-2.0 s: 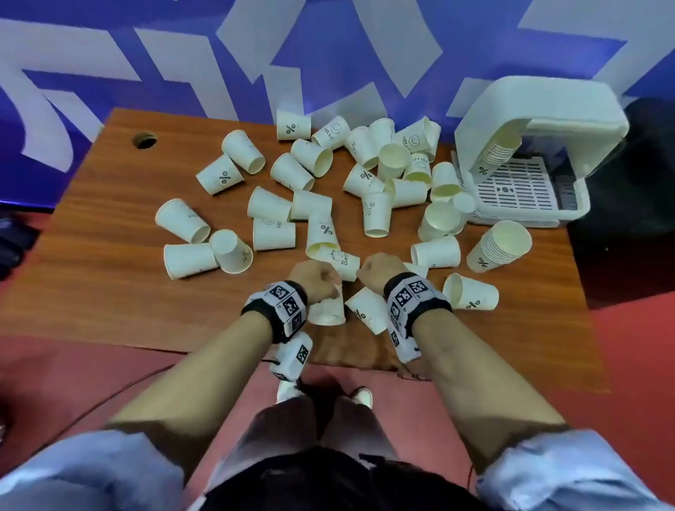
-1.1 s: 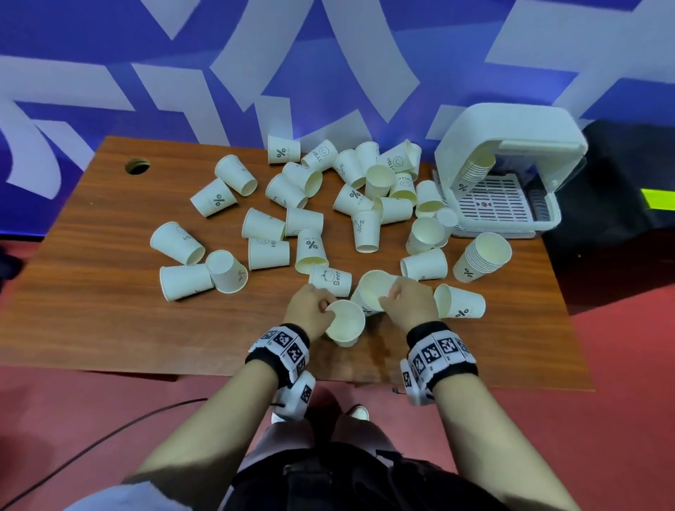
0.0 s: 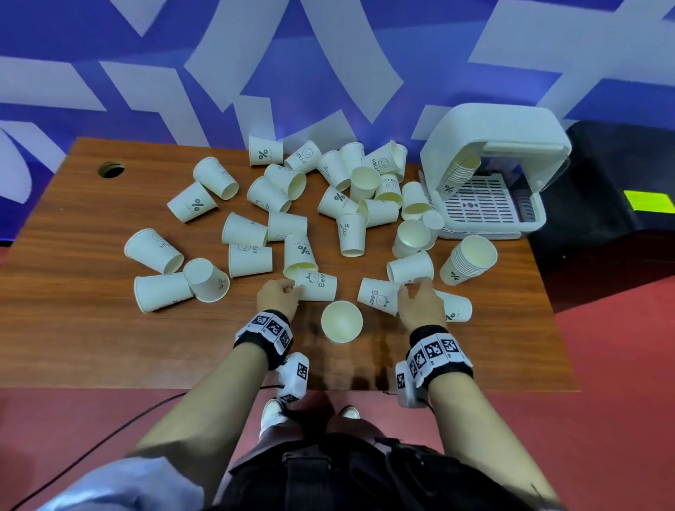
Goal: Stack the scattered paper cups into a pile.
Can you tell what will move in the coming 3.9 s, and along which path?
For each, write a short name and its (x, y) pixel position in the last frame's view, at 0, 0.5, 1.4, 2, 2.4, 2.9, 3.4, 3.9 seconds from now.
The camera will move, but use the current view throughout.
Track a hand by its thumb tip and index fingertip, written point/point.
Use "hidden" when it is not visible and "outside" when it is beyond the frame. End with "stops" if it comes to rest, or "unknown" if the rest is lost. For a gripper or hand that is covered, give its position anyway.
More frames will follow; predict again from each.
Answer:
white paper cup with deer print: (316, 286) (317, 285) (337, 314) (338, 331) hidden hidden hidden hidden
white paper cup with percent sign: (454, 307) (448, 305) (430, 288) (348, 310) (341, 322) (341, 322) (341, 322) hidden
white paper cup with deer print: (380, 295) (380, 295) (380, 295) (380, 295) (380, 295) (376, 291) (354, 294) (342, 325)
left hand: (300, 286)/(300, 290) (306, 282)/(301, 279) (326, 332)/(328, 328) (304, 313)/(311, 315) (304, 315)/(312, 318) (299, 314)/(307, 316) (297, 291)/(301, 285) (308, 274)/(305, 272)
right hand: (403, 284)/(412, 285) (428, 308)/(444, 291) (451, 292)/(449, 293) (371, 296)/(365, 299) (392, 300)/(399, 300) (393, 283)/(388, 295) (382, 281)/(382, 307) (389, 286)/(378, 299)

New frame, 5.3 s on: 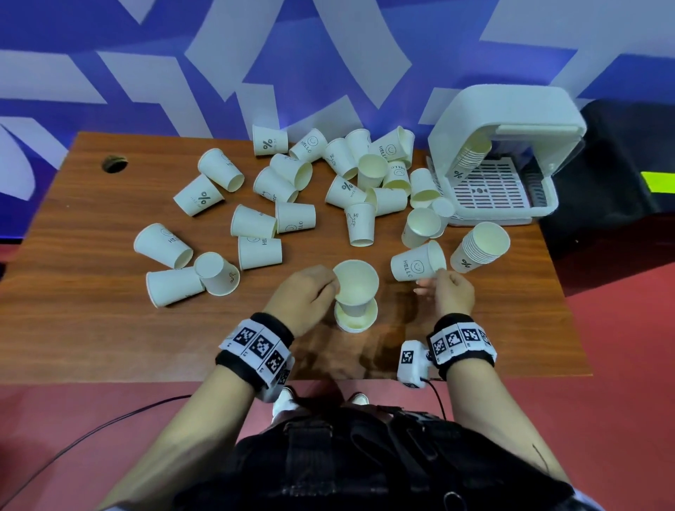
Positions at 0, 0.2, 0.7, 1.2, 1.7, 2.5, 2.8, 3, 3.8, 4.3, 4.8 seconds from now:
white paper cup with percent sign: (355, 287) (356, 298) (355, 322) (355, 322) hidden hidden hidden hidden hidden hidden hidden
white paper cup with smiley: (418, 262) (413, 254) (377, 285) (363, 301) (358, 311) (358, 311) (358, 311) (358, 311) hidden hidden hidden
white paper cup with blue logo: (421, 227) (421, 227) (421, 227) (421, 227) (421, 227) (409, 238) (395, 239) (377, 262) (357, 320) (357, 320) hidden
white paper cup with smiley: (259, 252) (259, 252) (259, 252) (259, 252) (259, 252) (259, 252) (259, 252) (260, 249) (322, 243) (359, 297) (358, 310)
left hand: (333, 285)/(336, 293) (334, 294)/(336, 304) (324, 294)/(323, 311) (318, 292)/(324, 303) (317, 277)/(324, 288) (276, 256)/(280, 260) (250, 254)/(247, 251) (247, 263)/(254, 257) (293, 253)/(308, 258) (340, 300)/(341, 315) (323, 289)/(332, 289)
right hand: (441, 274)/(428, 276) (441, 261)/(428, 271) (408, 280)/(402, 296) (378, 289)/(379, 313) (409, 247)/(400, 247) (426, 233)/(415, 251) (420, 236)/(414, 250) (401, 253)/(400, 272) (394, 273)/(383, 294) (400, 285)/(389, 305) (378, 303)/(377, 300)

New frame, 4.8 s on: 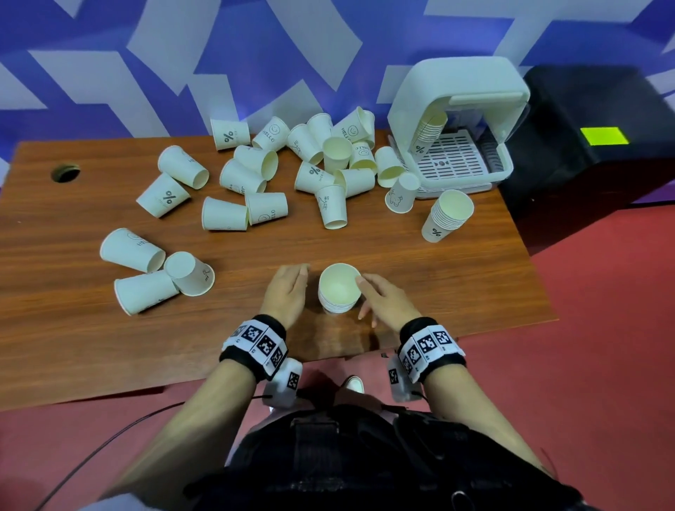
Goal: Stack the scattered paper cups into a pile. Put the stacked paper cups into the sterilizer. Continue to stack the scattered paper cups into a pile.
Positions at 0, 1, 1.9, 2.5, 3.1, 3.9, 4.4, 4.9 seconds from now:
white paper cup with smiley: (340, 287) (371, 225) (499, 142) (479, 136) (457, 128) stops
white paper cup: (332, 206) (332, 206) (332, 206) (332, 206) (332, 206) (332, 206) (340, 191) (336, 198)
left hand: (303, 270)/(311, 270) (349, 208)/(364, 209) (463, 132)/(468, 135) (420, 143)/(437, 144) (398, 154)/(410, 161) (333, 177)/(332, 188) (331, 190)/(332, 205) (324, 204)/(333, 216)
right hand: (357, 277)/(356, 275) (385, 226)/(376, 233) (507, 146)/(501, 151) (488, 136)/(481, 145) (466, 121)/(460, 134) (423, 158)/(423, 161) (395, 181)/(410, 164) (395, 190)/(406, 174)

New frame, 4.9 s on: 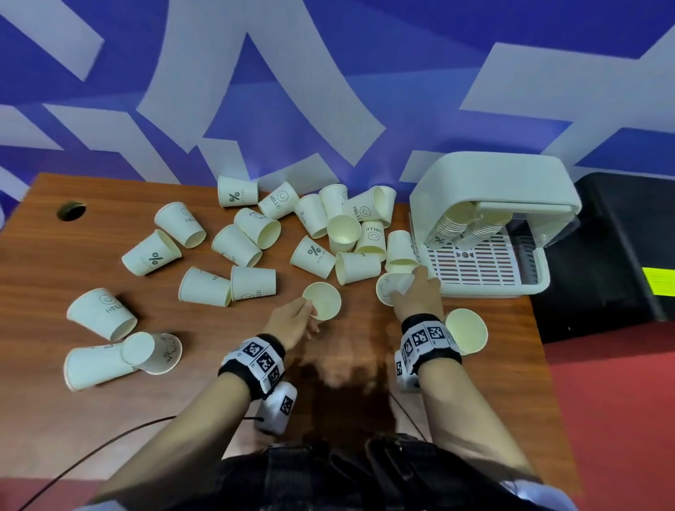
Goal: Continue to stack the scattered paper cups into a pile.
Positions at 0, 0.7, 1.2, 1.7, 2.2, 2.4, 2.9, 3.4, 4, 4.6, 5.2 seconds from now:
white paper cup: (322, 301) (308, 312) (308, 312) hidden hidden hidden hidden hidden hidden hidden hidden
white paper cup with animal print: (394, 288) (332, 276) (307, 299) (309, 308) (309, 308) (309, 308) hidden hidden hidden hidden hidden
white paper cup with smiley: (254, 282) (254, 282) (254, 282) (259, 280) (277, 264) (301, 288) (304, 306) hidden hidden hidden hidden
white paper cup: (359, 267) (359, 267) (359, 267) (352, 268) (355, 263) (364, 260) (337, 262) (309, 308) stops
white paper cup with percent sign: (312, 257) (312, 257) (312, 257) (312, 257) (312, 257) (312, 257) (312, 257) (312, 257) (312, 257) (294, 256) (295, 273)
left hand: (309, 302)/(316, 317) (270, 292)/(283, 302) (213, 285)/(227, 283) (228, 278)/(244, 285) (244, 263)/(260, 278) (271, 278)/(282, 297) (276, 287)/(287, 302) (256, 266)/(271, 277) (289, 240)/(298, 246) (277, 248)/(288, 258) (264, 268)/(277, 286)
right hand: (398, 293)/(415, 274) (326, 308)/(340, 274) (313, 327)/(310, 283) (343, 287)/(336, 266) (359, 276)/(369, 258) (374, 267)/(377, 251) (363, 256)/(353, 245) (330, 279)/(318, 279) (346, 252)/(347, 237) (347, 259)/(344, 250) (363, 257)/(353, 257)

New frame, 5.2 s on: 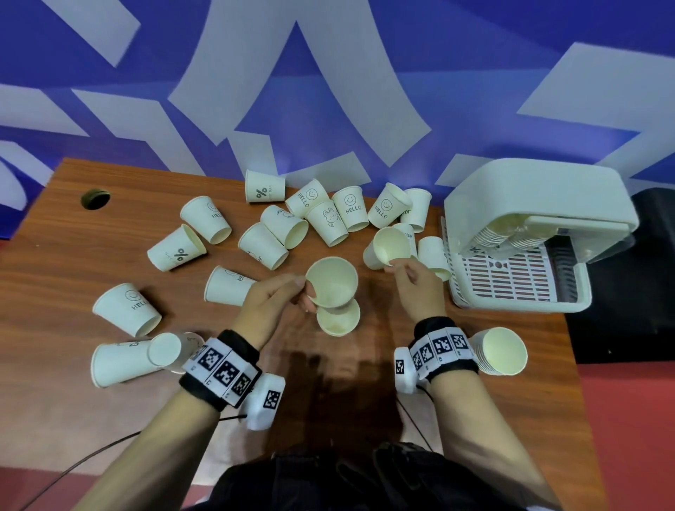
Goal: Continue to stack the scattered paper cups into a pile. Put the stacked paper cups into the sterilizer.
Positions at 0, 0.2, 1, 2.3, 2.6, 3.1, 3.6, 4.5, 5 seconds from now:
white paper cup with percent sign: (331, 283) (337, 302) hidden hidden hidden hidden hidden hidden hidden
white paper cup: (387, 248) (393, 247) (337, 315) (337, 315) (337, 315) hidden hidden hidden hidden
white paper cup with smiley: (228, 287) (228, 287) (235, 287) (337, 281) (344, 301) (335, 315) (335, 315) hidden hidden
white paper cup with smiley: (407, 236) (407, 236) (407, 236) (407, 236) (404, 254) (383, 259) (358, 298) (345, 313) (404, 302)
left hand: (301, 278)/(314, 298) (310, 295)/(320, 315) (205, 279)/(223, 280) (309, 268)/(316, 291) (321, 289)/(324, 309) (300, 280)/(316, 291) (304, 306)/(314, 306) (324, 317)/(332, 308) (385, 297)/(391, 312)
right hand: (399, 267)/(389, 266) (407, 265)/(396, 266) (369, 285)/(360, 304) (396, 271)/(407, 257) (409, 258)/(418, 249) (418, 256)/(406, 248) (381, 278)/(368, 277) (357, 312)/(353, 310) (421, 299)/(413, 304)

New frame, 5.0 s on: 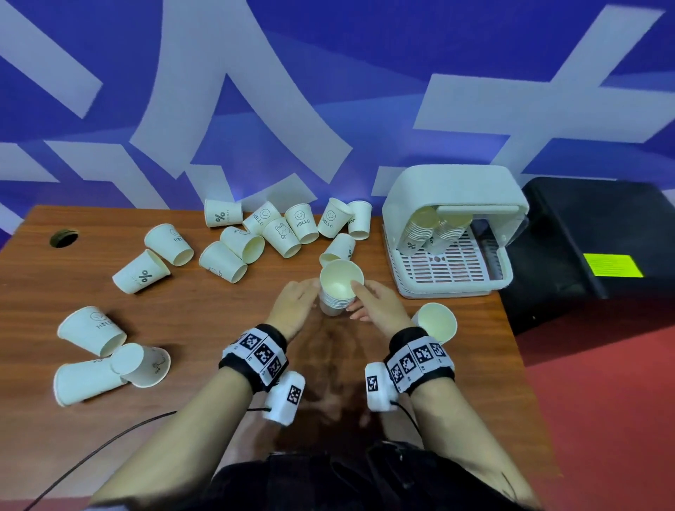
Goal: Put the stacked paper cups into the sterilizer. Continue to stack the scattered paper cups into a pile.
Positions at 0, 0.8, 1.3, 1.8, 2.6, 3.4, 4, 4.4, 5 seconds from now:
white paper cup with smiley: (341, 286) (446, 255) (433, 254) stops
white paper cup with animal print: (140, 365) (140, 365) (140, 365) (140, 365) (140, 365) (140, 365) (147, 364) (176, 326) (210, 316)
white paper cup: (86, 380) (86, 380) (86, 380) (86, 380) (86, 380) (86, 380) (99, 376) (120, 367) (134, 314)
left hand: (320, 278)/(329, 295) (432, 251)/(431, 255) (420, 251)/(420, 257) (416, 259)/(418, 265) (313, 289)/(325, 297) (113, 330)/(130, 328) (46, 372)/(56, 381) (80, 369)/(87, 377) (104, 315)/(108, 316)
right hand: (353, 280)/(349, 287) (459, 258)/(454, 261) (445, 254)/(442, 256) (448, 258)/(445, 257) (362, 271)/(356, 276) (161, 338)/(170, 327) (124, 371)/(131, 345) (165, 346)/(181, 307) (197, 342)/(211, 307)

